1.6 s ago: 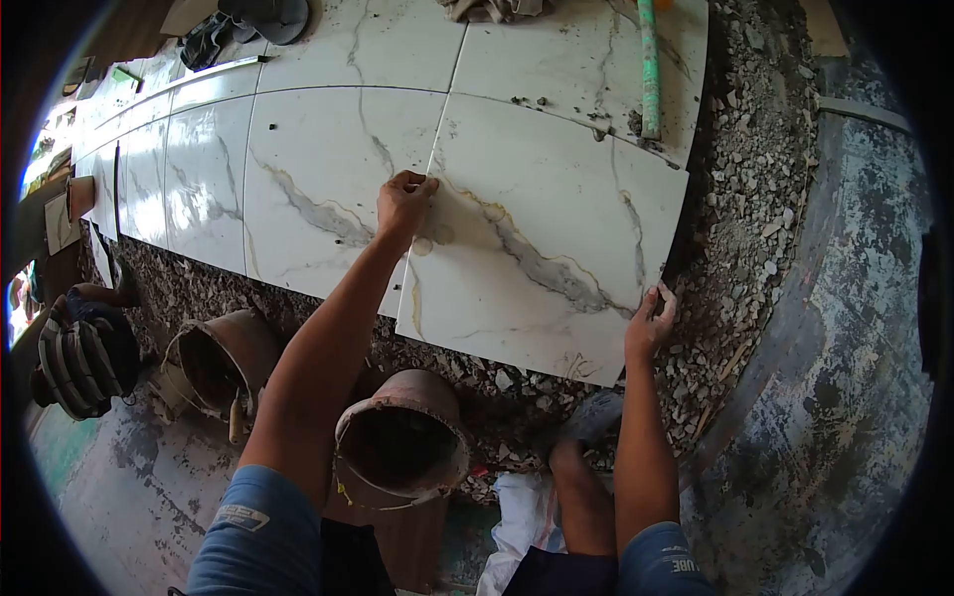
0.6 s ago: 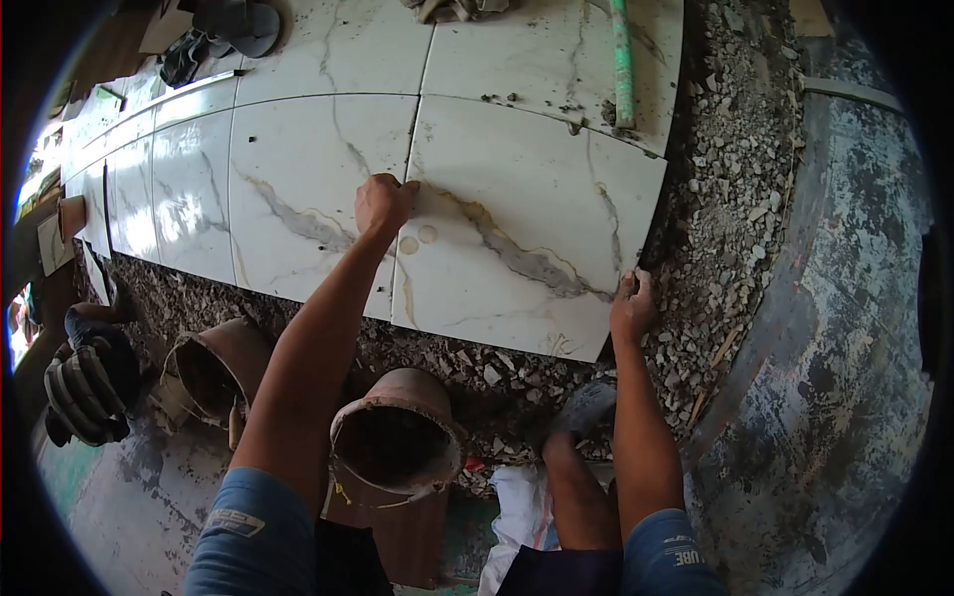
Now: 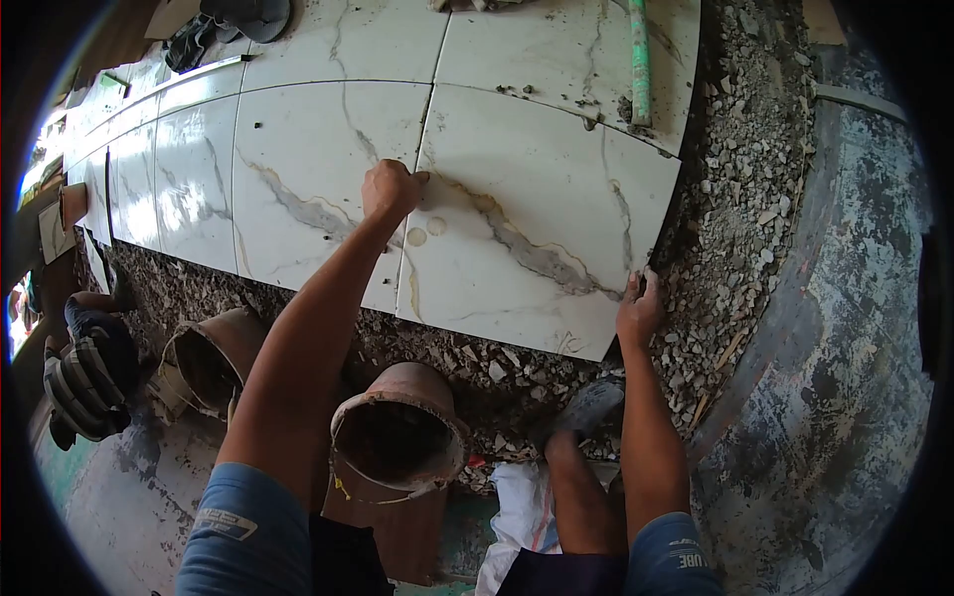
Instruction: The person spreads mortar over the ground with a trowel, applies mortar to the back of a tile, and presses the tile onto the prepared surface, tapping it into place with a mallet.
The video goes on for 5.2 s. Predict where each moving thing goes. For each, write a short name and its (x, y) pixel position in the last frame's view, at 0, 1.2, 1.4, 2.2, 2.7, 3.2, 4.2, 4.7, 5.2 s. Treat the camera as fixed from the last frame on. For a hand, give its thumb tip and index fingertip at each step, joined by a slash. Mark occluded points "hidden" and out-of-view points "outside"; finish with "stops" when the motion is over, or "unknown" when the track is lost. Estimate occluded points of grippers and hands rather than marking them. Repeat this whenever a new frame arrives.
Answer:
mallet with green handle and orange head: (639, 51) (639, 51) (639, 51) (639, 51) (639, 51) (639, 27) (497, 153) (527, 168) (543, 174)
left hand: (422, 175)/(405, 189) (451, 209)/(418, 165) (473, 245)/(432, 180) (460, 239)/(431, 182) (449, 228)/(429, 181) (466, 239)/(428, 180) unknown
right hand: (634, 275)/(648, 269) (631, 273)/(655, 248) (596, 248)/(604, 203) (580, 257)/(588, 200) (578, 256)/(587, 199) (627, 64)/(656, 66) (520, 215)/(534, 204) (539, 230)/(550, 229) (574, 243)/(579, 235)

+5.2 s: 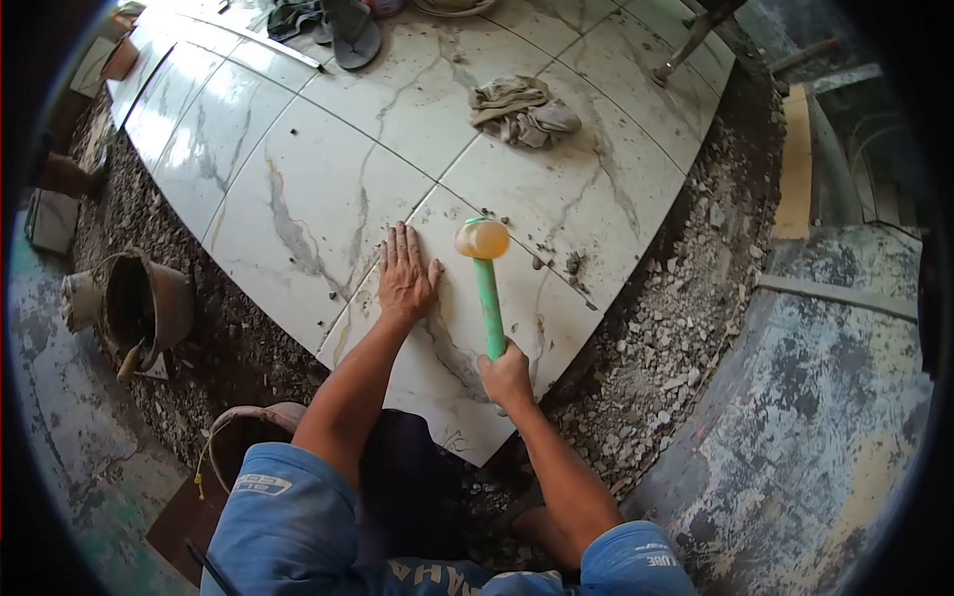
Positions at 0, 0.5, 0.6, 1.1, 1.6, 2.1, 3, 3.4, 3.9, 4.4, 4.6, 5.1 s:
mallet with green handle and orange head: (487, 291) (563, 345) (568, 345) (574, 360) (573, 342) (521, 349) (421, 383) (421, 377) (444, 311) (526, 329) (573, 365) (518, 347)
right hand: (490, 354)/(497, 350) (572, 394)/(586, 383) (575, 395)/(587, 385) (579, 406)/(586, 396) (543, 397)/(554, 390) (514, 407)/(525, 393) (432, 439)/(441, 432) (441, 432)/(452, 414) (462, 379)/(473, 369) (502, 392)/(512, 384) (522, 407)/(532, 399) (499, 406)/(514, 396)

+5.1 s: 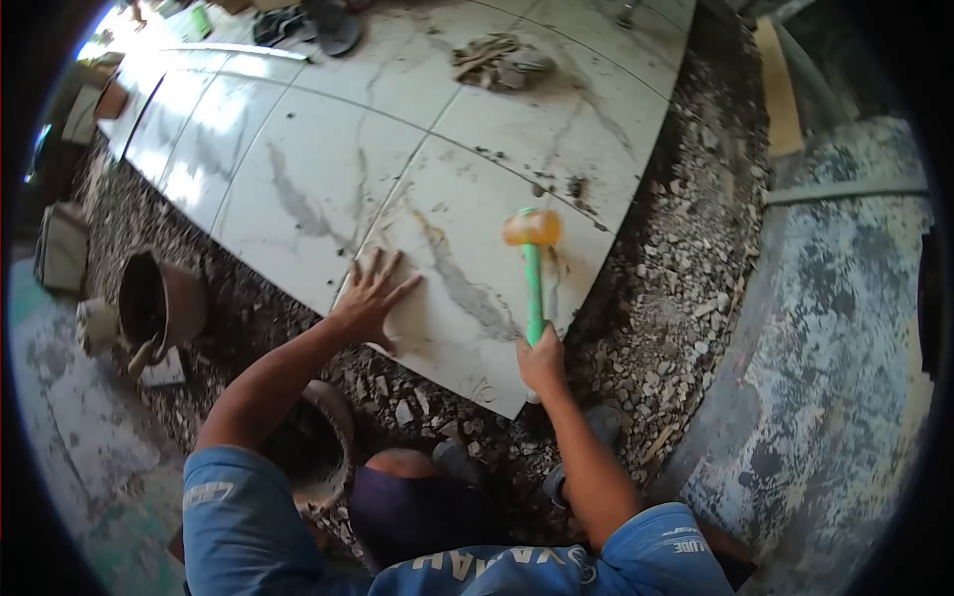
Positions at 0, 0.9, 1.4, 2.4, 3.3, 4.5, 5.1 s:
mallet with green handle and orange head: (532, 273) (486, 352) (582, 351) (529, 384) (467, 310) (457, 215) (526, 339)
left hand: (389, 355)/(419, 275) (373, 347)/(398, 275) (408, 352)/(418, 262) (408, 350)/(417, 260) (410, 357)/(340, 310) (410, 356)/(342, 304) (410, 354)/(345, 302)
right hand: (523, 338)/(537, 327) (522, 394)/(528, 377) (621, 381)/(628, 365) (574, 396)/(572, 384) (518, 356)/(518, 339) (532, 250)/(531, 234) (572, 387)/(569, 368)

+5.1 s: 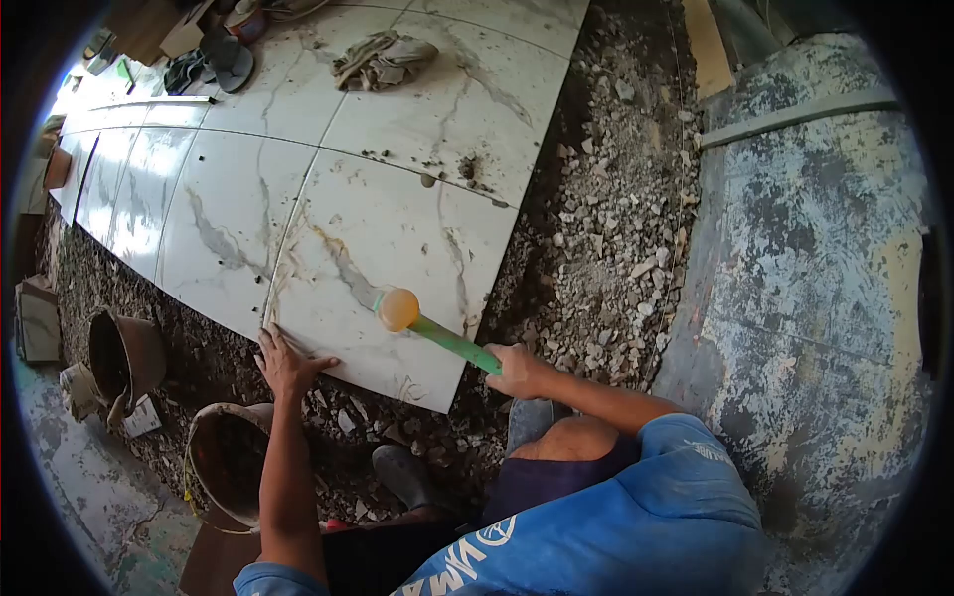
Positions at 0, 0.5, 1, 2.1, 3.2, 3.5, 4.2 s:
mallet with green handle and orange head: (435, 332) (422, 305) (393, 324) (446, 256) (438, 317) (435, 349) (342, 300)
left hand: (332, 365)/(266, 326) (333, 364)/(264, 326) (335, 364)/(272, 325) (323, 347)/(266, 313) stops
right hand: (492, 375)/(487, 355) (452, 363)/(451, 348) (441, 375)/(438, 361) (471, 322)/(479, 299) (494, 348)/(497, 329) (486, 360)/(485, 346) (389, 328)/(390, 312)

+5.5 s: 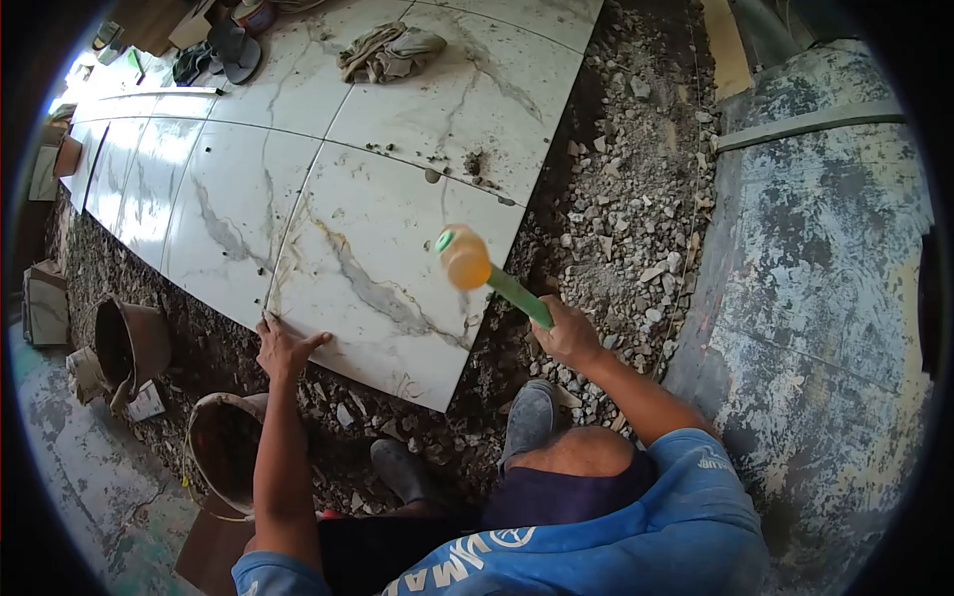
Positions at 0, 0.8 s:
mallet with green handle and orange head: (499, 283) (363, 309)
right hand: (534, 324)/(541, 305) (420, 341)/(419, 317)

